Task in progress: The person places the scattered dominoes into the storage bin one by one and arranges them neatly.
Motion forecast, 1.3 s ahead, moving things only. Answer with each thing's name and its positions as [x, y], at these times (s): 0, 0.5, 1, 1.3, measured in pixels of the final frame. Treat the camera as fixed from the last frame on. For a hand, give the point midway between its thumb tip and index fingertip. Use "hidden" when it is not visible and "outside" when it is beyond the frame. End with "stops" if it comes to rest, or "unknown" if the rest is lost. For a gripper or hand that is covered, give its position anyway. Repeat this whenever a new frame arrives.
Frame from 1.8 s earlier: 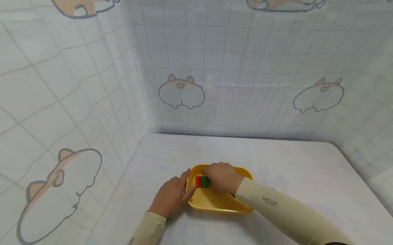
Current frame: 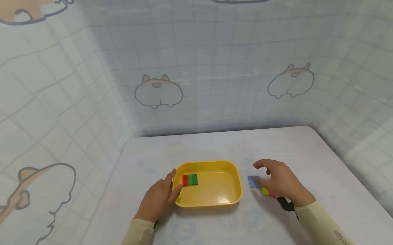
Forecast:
right hand: [251, 175] [249, 182] stops

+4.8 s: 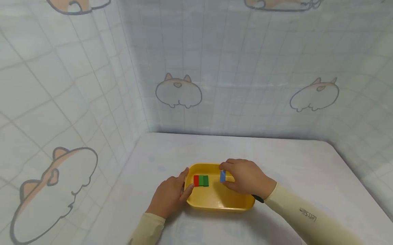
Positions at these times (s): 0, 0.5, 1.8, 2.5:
light blue domino: [223, 176] [215, 178] [209, 180] [210, 180]
right hand: [217, 179] [209, 180] [204, 183] [208, 180]

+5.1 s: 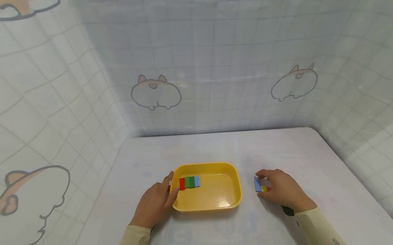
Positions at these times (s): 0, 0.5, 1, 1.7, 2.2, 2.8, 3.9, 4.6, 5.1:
light blue domino: [258, 185] [258, 185] [258, 185] [257, 185] [254, 180] [246, 170] [204, 178] [201, 181] [199, 181]
right hand: [253, 186] [253, 187] [253, 188] [253, 187] [251, 182] [241, 171] [199, 180] [197, 183] [194, 185]

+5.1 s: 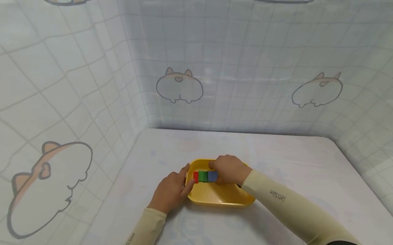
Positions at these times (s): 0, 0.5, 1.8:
right hand: [210, 179] [211, 178] [268, 178]

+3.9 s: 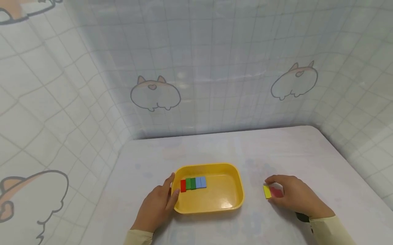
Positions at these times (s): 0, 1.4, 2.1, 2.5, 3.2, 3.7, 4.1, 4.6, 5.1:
yellow domino: [267, 192] [265, 189] [259, 181] [251, 169] [216, 166] [210, 177] [206, 178] stops
right hand: [263, 194] [261, 191] [255, 182] [246, 172] [210, 169] [202, 178] [199, 181] stops

